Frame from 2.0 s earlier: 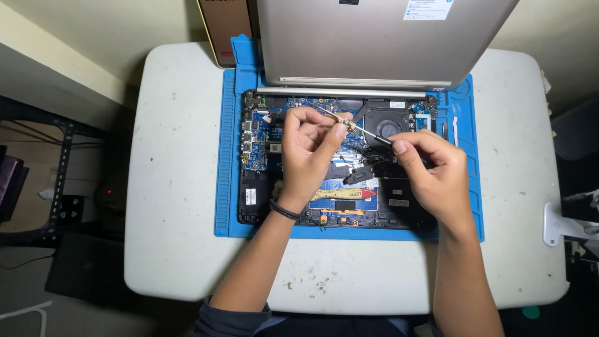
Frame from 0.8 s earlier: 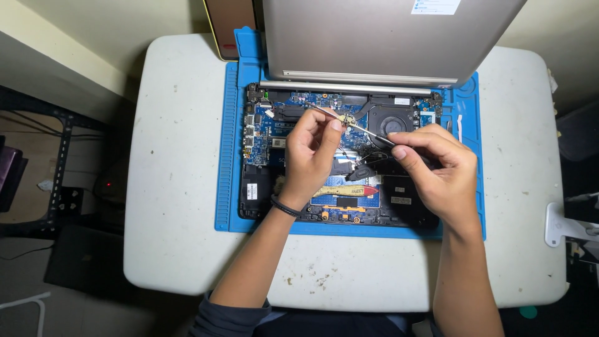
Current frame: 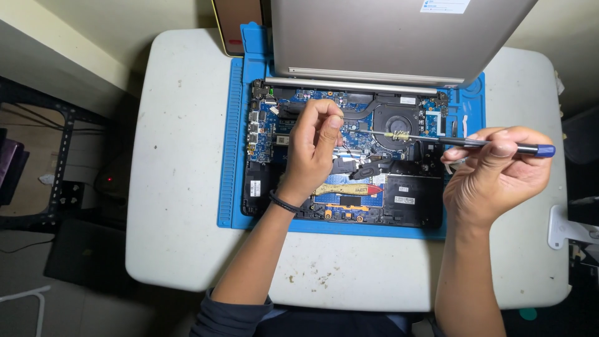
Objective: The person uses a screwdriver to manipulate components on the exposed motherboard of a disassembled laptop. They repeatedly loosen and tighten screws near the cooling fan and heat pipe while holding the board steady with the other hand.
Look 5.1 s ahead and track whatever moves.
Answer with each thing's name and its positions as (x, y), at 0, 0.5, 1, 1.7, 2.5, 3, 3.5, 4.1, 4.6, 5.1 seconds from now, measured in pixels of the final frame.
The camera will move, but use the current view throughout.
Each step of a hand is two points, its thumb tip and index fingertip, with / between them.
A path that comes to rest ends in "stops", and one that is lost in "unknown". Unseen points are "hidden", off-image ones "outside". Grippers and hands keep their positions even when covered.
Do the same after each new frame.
black precision screwdriver with blue cap: (447, 141) (448, 138) (451, 137) (453, 137) (453, 135) (455, 137) (475, 145) (449, 147) (444, 147) (442, 147)
left hand: (336, 119)/(341, 119) (342, 122)/(347, 125) (343, 124)/(349, 126) (345, 126)/(349, 129) (345, 126)/(351, 128) (347, 126)/(351, 127) (353, 130)/(358, 121) (361, 147)/(376, 142) stops
right hand: (504, 136)/(504, 140) (505, 138)/(508, 139) (511, 130)/(507, 137) (512, 132)/(508, 135) (515, 131)/(508, 134) (508, 135)/(510, 135) (529, 140)/(524, 135) (484, 146)/(485, 139) (477, 146)/(477, 138) (472, 146)/(472, 141)

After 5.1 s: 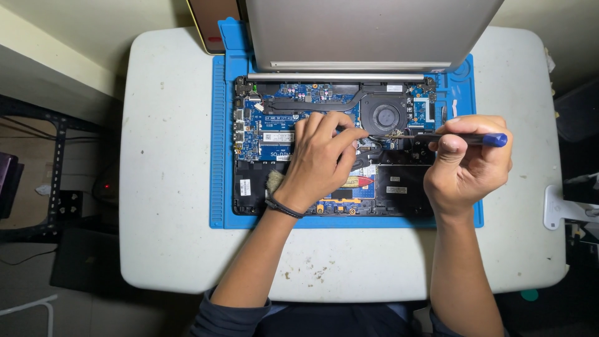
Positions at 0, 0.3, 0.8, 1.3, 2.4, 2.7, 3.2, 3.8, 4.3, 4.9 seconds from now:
black precision screwdriver with blue cap: (427, 137) (426, 137) (423, 133) (404, 103) (416, 109) (415, 111) (418, 112) (419, 112) (422, 112) (423, 112)
left hand: (347, 142)/(366, 136) (346, 142)/(363, 134) (348, 142)/(365, 134) (349, 143)/(366, 126) (347, 145)/(362, 133) (347, 145)/(362, 132) (349, 144)/(360, 121) (349, 147)/(367, 132) stops
right hand: (456, 134)/(457, 129) (454, 135)/(457, 128) (450, 129)/(456, 108) (420, 93)/(413, 61) (451, 93)/(455, 82) (437, 92)/(453, 79) (447, 92)/(458, 79) (446, 99)/(452, 79) (443, 91)/(459, 84) (467, 95)/(464, 79)

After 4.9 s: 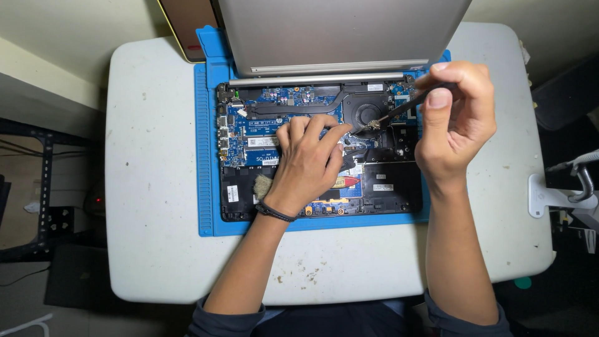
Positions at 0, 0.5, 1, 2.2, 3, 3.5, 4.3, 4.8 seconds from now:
black precision screwdriver with blue cap: (401, 110) (399, 108) (406, 111) (409, 114) (430, 106) (430, 106) (434, 104) (456, 103)
left hand: (335, 148)/(349, 131) (334, 147)/(350, 131) (338, 146)/(349, 123) (343, 144)/(346, 147) (324, 126)/(326, 124) (328, 127)/(330, 124) (332, 130)/(328, 114) (347, 144)/(348, 135)
right hand: (441, 91)/(437, 75) (430, 91)/(437, 71) (439, 93)/(452, 79) (449, 85)/(462, 74) (509, 83)/(507, 79) (511, 85)/(509, 81) (514, 85)/(511, 80) (517, 95)/(529, 92)

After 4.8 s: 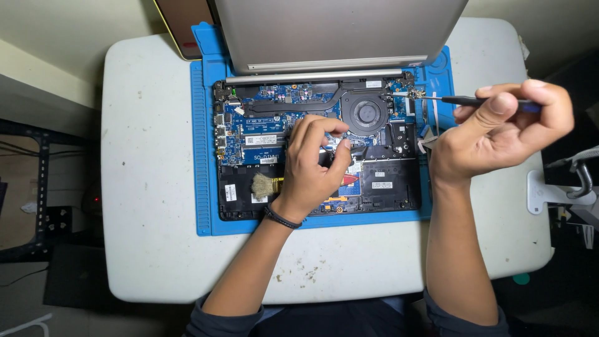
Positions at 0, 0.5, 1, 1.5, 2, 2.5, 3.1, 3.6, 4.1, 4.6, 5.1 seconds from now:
black precision screwdriver with blue cap: (453, 100) (444, 104) (434, 93) (436, 81) (422, 75) (429, 69) (432, 71) (431, 77) (430, 78) (431, 76) (427, 80)
left hand: (344, 142)/(344, 133) (337, 143)/(344, 136) (336, 144)/(345, 139) (338, 145)/(346, 140) (362, 159)/(365, 132) stops
right hand: (514, 93)/(526, 88) (484, 99)/(494, 91) (462, 91)/(468, 69) (464, 67)/(475, 43) (436, 57)/(439, 43) (441, 45)/(470, 10) (465, 49)/(466, 21) (448, 50)/(460, 41) (450, 54)/(461, 37) (460, 58)/(470, 22) (442, 57)/(456, 38)

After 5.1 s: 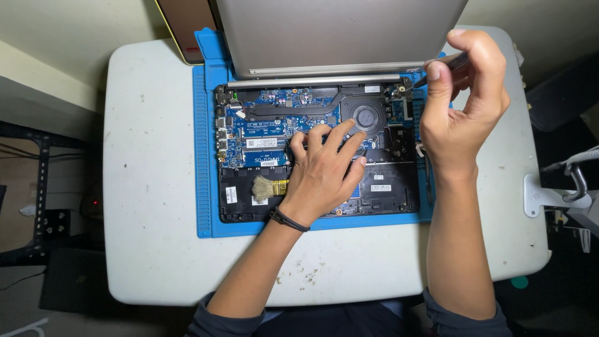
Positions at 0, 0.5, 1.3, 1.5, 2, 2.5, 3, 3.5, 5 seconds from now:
black precision screwdriver with blue cap: (424, 81) (433, 84) (408, 108) (405, 109) (394, 114) (390, 120) (390, 124) (390, 127) (395, 129)
left hand: (360, 159)/(362, 138) (361, 160)/(362, 137) (336, 133)/(336, 125) (342, 134)/(338, 124) (347, 134)/(344, 131) (346, 133)/(350, 134) (341, 132)/(343, 131) (337, 134)/(340, 135) (341, 139)/(344, 143)
right hand: (439, 60)/(451, 42) (457, 64)/(475, 41) (454, 85)/(473, 68) (449, 87)/(469, 68) (438, 92)/(458, 70) (431, 100)/(451, 82) (426, 107)/(441, 92) stops

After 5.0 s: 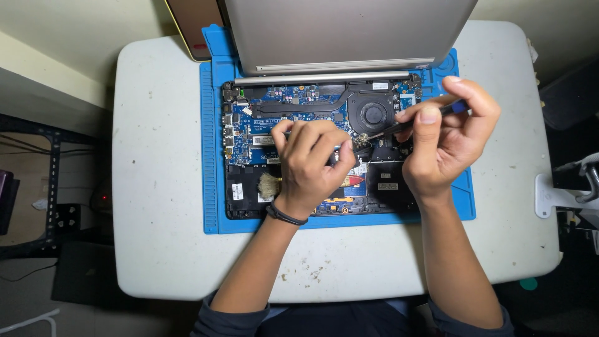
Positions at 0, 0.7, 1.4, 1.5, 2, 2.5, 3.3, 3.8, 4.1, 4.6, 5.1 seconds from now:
black precision screwdriver with blue cap: (399, 128) (448, 115) (440, 109) (430, 112) (404, 107) (390, 104) (365, 84) (349, 69) (352, 66) (364, 62) (366, 64)
left hand: (344, 139)/(347, 143) (337, 130)/(339, 131) (308, 125)/(319, 107) (309, 130)/(322, 115) (313, 136)/(320, 108) (320, 138)/(321, 108) stops
right hand: (431, 108)/(449, 88) (522, 96)/(555, 77) (499, 96)/(538, 78) (480, 99)/(512, 84) (432, 104)/(455, 91) (411, 108)/(432, 94) (388, 77)/(380, 59) (380, 61)/(358, 40) (374, 42)/(365, 19) (388, 41)/(381, 15) (385, 36)/(387, 21)

